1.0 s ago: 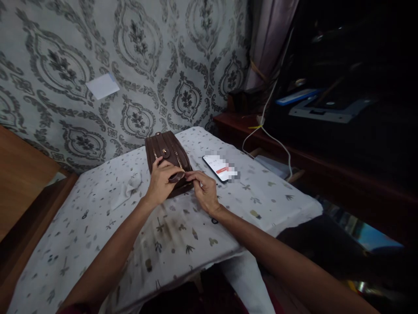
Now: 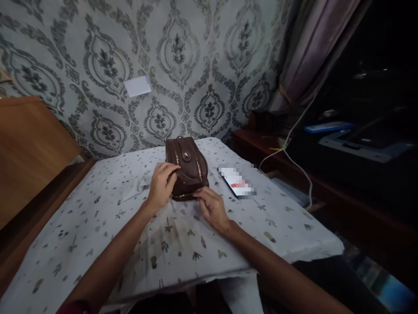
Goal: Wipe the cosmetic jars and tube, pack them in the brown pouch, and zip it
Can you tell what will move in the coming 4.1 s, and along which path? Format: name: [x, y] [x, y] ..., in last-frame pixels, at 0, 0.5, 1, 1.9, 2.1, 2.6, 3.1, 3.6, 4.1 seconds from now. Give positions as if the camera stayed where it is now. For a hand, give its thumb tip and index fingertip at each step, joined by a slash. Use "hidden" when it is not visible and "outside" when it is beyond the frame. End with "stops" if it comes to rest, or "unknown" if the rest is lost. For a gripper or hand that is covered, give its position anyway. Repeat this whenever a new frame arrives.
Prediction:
right hand: [202, 196]/[191, 195] [188, 195]/[178, 182] [187, 195]/[178, 180] [188, 194]/[178, 180] [189, 195]/[178, 179] [191, 197]/[177, 181] [192, 193]/[181, 177] [187, 193]/[176, 177] [189, 195]/[178, 181]

